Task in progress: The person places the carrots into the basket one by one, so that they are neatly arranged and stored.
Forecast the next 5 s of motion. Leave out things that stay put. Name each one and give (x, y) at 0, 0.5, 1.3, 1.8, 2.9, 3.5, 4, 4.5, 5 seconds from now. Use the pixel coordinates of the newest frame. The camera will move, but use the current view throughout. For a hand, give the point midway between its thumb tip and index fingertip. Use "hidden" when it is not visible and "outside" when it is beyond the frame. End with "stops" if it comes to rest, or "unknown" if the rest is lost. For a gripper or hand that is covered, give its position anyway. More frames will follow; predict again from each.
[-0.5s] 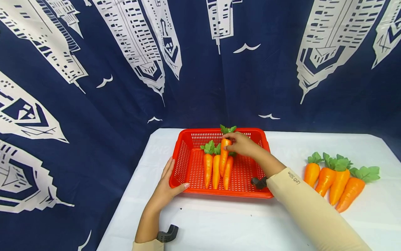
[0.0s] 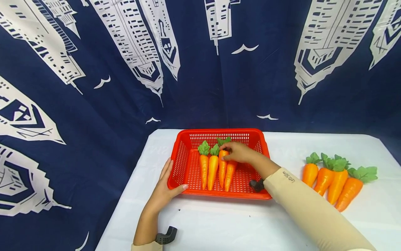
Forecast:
orange toy carrot with green leaves: (350, 192) (350, 192) (350, 192) (350, 192) (350, 192) (355, 198) (352, 198) (354, 189) (355, 179)
right hand: (224, 154) (225, 157) (238, 129) (269, 123) (344, 156) (363, 178) (358, 183) unknown

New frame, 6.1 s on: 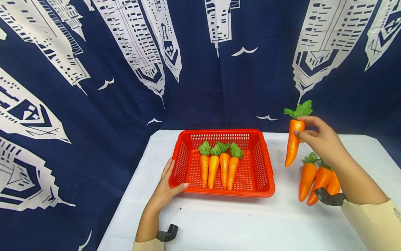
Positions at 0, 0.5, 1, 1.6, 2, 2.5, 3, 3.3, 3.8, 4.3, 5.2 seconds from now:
orange toy carrot with green leaves: (294, 140) (266, 130) (238, 136) (221, 152) (220, 160) (217, 166) (216, 170) stops
right hand: (299, 123) (271, 115) (241, 123) (224, 141) (222, 149) (219, 155) (220, 159) (220, 150) (230, 133) (261, 126) (329, 139)

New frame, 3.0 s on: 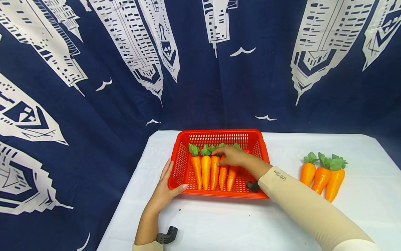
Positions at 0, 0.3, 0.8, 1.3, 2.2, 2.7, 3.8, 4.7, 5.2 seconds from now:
yellow-orange toy carrot with green leaves: (335, 183) (335, 183) (335, 183) (335, 183) (335, 183) (335, 183) (344, 183) (340, 164) (316, 153)
right hand: (219, 159) (218, 150) (229, 133) (260, 126) (328, 139) (349, 160) (354, 170) (351, 149) (322, 135)

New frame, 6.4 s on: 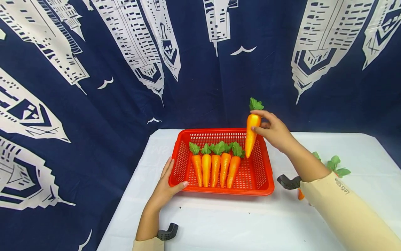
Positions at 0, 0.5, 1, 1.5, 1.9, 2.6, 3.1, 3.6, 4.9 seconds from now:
yellow-orange toy carrot with green leaves: (252, 133) (230, 140) (222, 152) (221, 164) (222, 167) stops
right hand: (256, 120) (235, 128) (225, 141) (224, 154) (226, 157) (232, 134) (251, 127) (277, 131) (339, 165)

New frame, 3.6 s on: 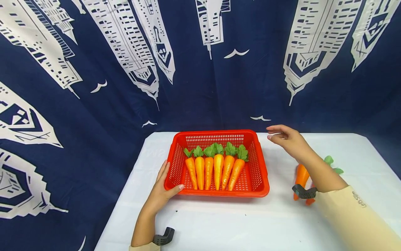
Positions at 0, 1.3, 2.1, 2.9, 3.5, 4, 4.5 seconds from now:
orange toy carrot with green leaves: (310, 201) (310, 201) (323, 189) (319, 177) (306, 165) (288, 156) (261, 146)
right hand: (271, 133) (331, 165) (327, 174) (325, 162) (311, 148) (291, 138) (264, 129)

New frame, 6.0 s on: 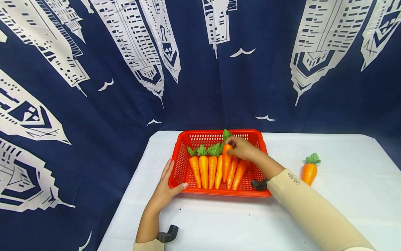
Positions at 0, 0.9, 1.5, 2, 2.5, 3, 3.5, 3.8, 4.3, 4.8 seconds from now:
orange toy carrot with green leaves: (308, 174) (308, 174) (308, 174) (308, 174) (308, 174) (315, 181) (311, 180) (309, 176) (304, 160) (295, 151)
right hand: (230, 149) (234, 143) (260, 131) (284, 139) (307, 155) (312, 167) (313, 169) (312, 165) (310, 148) (295, 138)

